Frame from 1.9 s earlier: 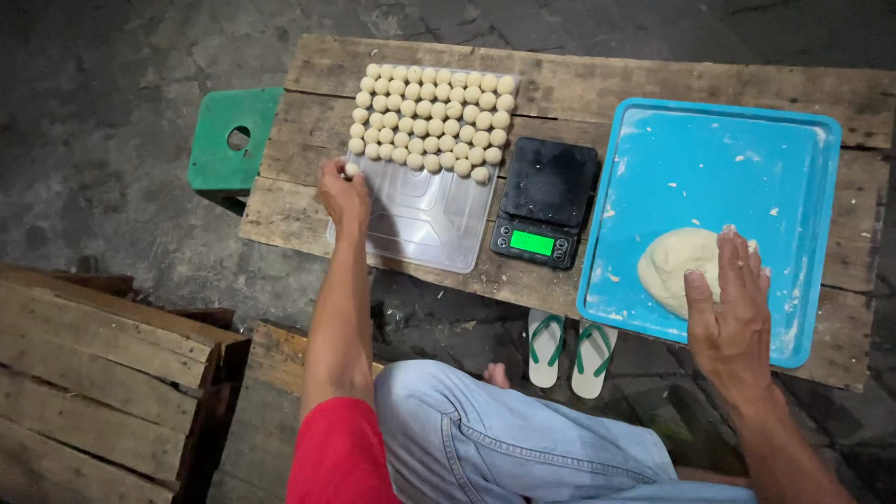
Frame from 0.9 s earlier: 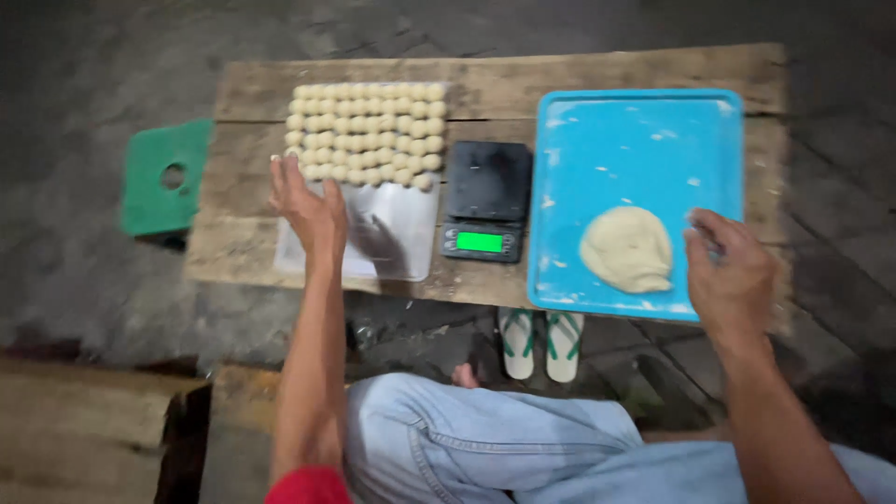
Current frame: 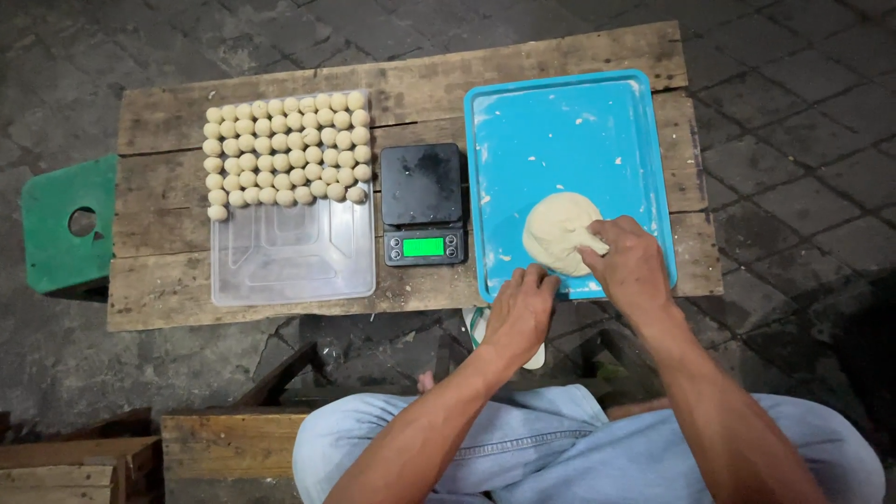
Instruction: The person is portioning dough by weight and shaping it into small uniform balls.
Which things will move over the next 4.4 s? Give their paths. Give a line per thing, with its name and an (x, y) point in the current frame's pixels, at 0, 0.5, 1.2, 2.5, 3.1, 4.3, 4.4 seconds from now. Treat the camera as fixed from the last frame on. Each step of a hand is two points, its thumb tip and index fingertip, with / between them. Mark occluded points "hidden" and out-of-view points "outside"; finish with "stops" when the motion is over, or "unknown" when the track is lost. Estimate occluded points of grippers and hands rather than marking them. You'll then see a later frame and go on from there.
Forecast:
small portion of dough: hidden (594, 240) (606, 233) (534, 257) (547, 251) (549, 245) (547, 242)
left hand: (546, 302)/(553, 288) (542, 303)/(553, 294) (553, 299)/(550, 299) (545, 262)/(526, 248) (538, 251)/(532, 241) (548, 252)/(543, 239) (539, 248)/(535, 236)
right hand: (583, 252)/(590, 230) (580, 244)/(596, 234) (601, 236)/(610, 219) (552, 255)/(548, 248) (586, 246)/(593, 219) (563, 246)/(574, 230) (567, 241)/(577, 226)

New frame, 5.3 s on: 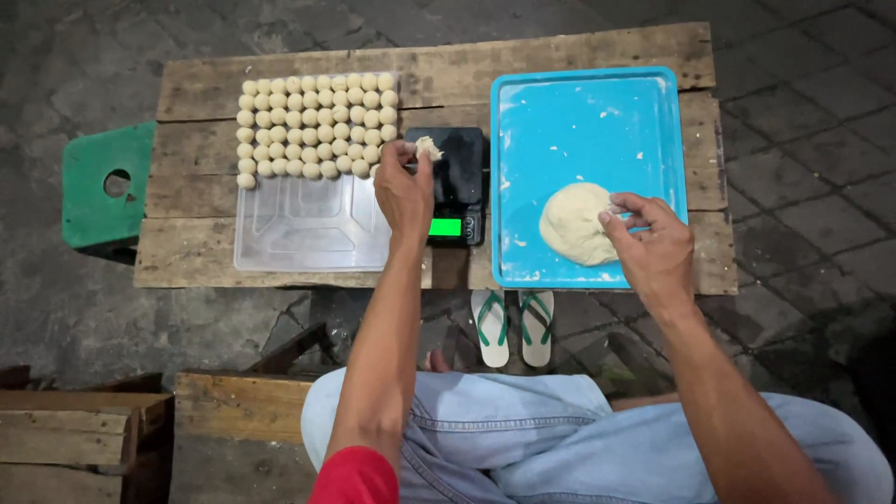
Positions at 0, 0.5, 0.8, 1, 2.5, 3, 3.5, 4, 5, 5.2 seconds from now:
left hand: (426, 154)/(412, 149) (421, 160)/(413, 160) (436, 149)/(422, 135) (525, 219)/(518, 195) (577, 222)/(561, 214) (437, 169)/(433, 166) (417, 163)/(412, 155) (549, 302)/(557, 307) (519, 233)/(510, 236) (452, 186)/(441, 179)
right hand: (604, 216)/(615, 200) (600, 217)/(609, 200) (621, 211)/(628, 196) (630, 224)/(632, 212) (626, 202)/(611, 180) (631, 197)/(615, 185) (619, 199)/(612, 187) (597, 229)/(614, 202) (585, 248)/(602, 214) (584, 254)/(604, 211)

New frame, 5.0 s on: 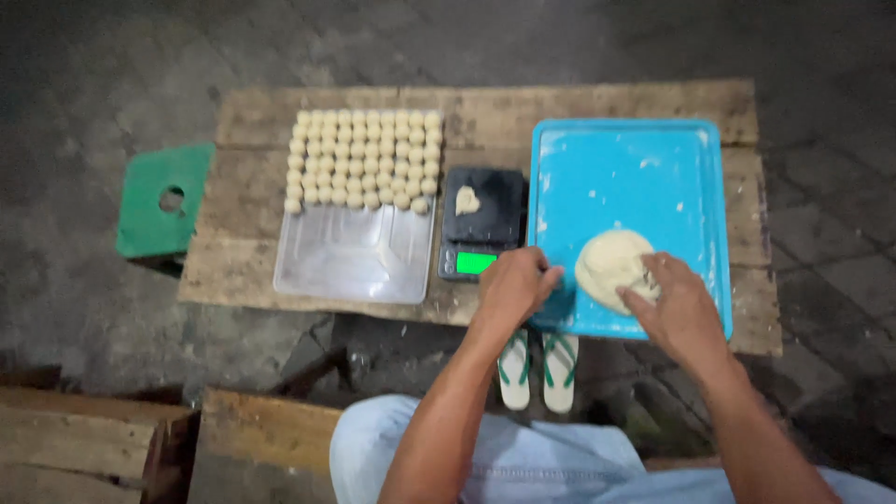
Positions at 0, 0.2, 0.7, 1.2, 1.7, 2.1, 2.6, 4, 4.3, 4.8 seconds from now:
small portion of dough: (466, 200) (466, 200) (474, 195) (584, 264) (612, 269) (620, 270) (615, 267) (611, 263) (619, 271) (626, 265)
left hand: (558, 273)/(547, 274) (493, 222)/(482, 215) (472, 203)/(466, 193) (585, 269)/(575, 252) (608, 276)/(607, 258) (617, 273)/(609, 247) (598, 272)/(602, 253) (608, 269)/(588, 239) (611, 268)/(607, 254) (619, 271)/(618, 267)
right hand: (622, 293)/(641, 259) (621, 298)/(642, 257) (622, 300)/(644, 258) (599, 292)/(600, 261) (616, 281)/(615, 278) (640, 266)/(635, 261) (625, 268)/(621, 264) (626, 282)/(632, 254) (633, 273)/(628, 264) (631, 271)/(640, 257)

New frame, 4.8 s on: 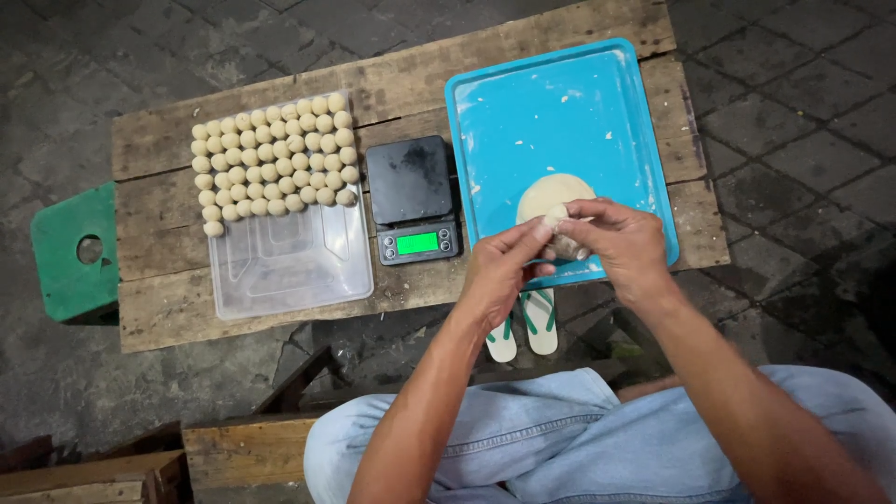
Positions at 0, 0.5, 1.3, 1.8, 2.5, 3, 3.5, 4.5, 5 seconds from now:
small portion of dough: (554, 218) (536, 232) (540, 230) (536, 229) (536, 233) (532, 230) (529, 227) (510, 242) hidden
left hand: (547, 227)/(550, 221) (533, 231)/(536, 231) (531, 226)/(536, 209) (526, 229)/(533, 208) (534, 234)/(542, 215) (531, 230)/(538, 208) (520, 218)/(523, 194) (510, 217)/(524, 197) (536, 239)/(569, 232)
right hand: (560, 224)/(568, 206) (542, 239)/(547, 239) (544, 243)/(545, 224) (552, 231)/(553, 214) (547, 235)/(547, 223) (547, 233)/(540, 225) (540, 239)/(533, 228) (543, 247)/(563, 196) (542, 258)/(534, 208)

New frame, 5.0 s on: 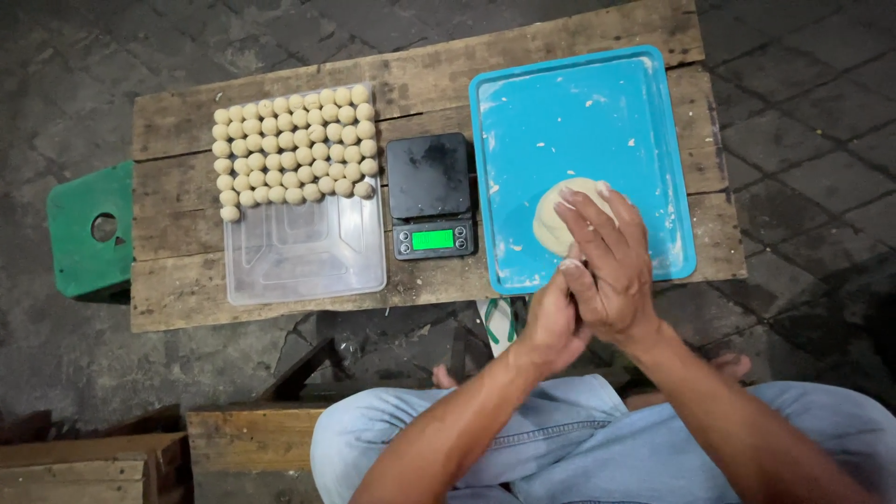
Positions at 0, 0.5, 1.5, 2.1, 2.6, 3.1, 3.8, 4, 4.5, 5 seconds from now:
small portion of dough: hidden hidden hidden hidden hidden hidden hidden hidden (553, 267) (406, 189)
left hand: (554, 240)/(587, 235) (521, 258)/(546, 231) (584, 278)/(591, 267) (533, 295)/(534, 243) (541, 258)/(566, 226) (494, 208)/(566, 186) (501, 237)/(537, 197) (557, 253)/(580, 255) (534, 224)/(565, 224) (424, 182)/(411, 175)
right hand: (564, 259)/(557, 209) (555, 283)/(556, 213) (548, 286)/(540, 225) (537, 294)/(527, 234) (543, 310)/(537, 268) (511, 316)/(503, 256) (510, 327)/(510, 258) (546, 277)/(552, 214) (577, 264)/(584, 196) (617, 222)/(616, 174)

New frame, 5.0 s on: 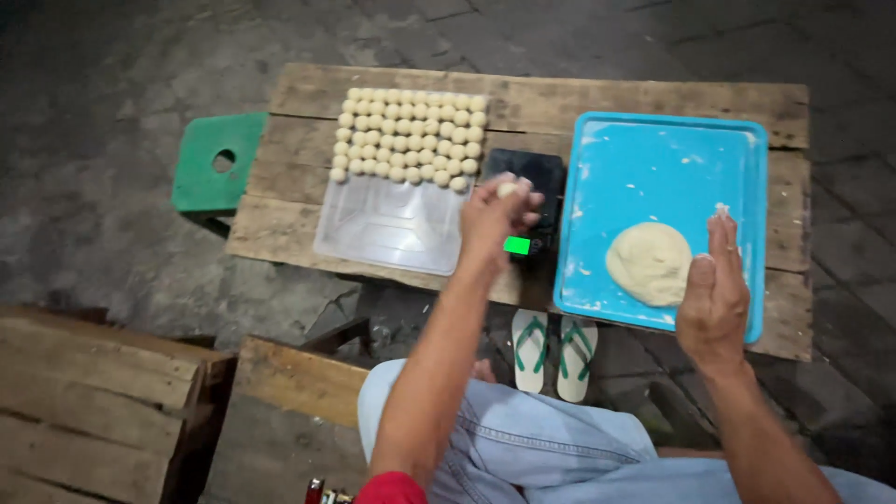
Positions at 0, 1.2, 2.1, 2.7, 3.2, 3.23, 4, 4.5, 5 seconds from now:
small portion of dough: (507, 190) (351, 180) stops
left hand: (526, 188)/(514, 180) (349, 191)/(344, 185) (498, 275)/(498, 268) (568, 391)/(558, 356) (624, 485)/(608, 442) (628, 497)/(613, 449) outside outside (614, 374)/(611, 333)
right hand: (706, 261)/(714, 220) (679, 261)/(694, 226) (680, 306)/(697, 281) (698, 412)/(710, 384) (706, 444)/(703, 407) (704, 449)/(700, 409) outside/(638, 482) (613, 452)/(612, 440) (642, 333)/(692, 304)

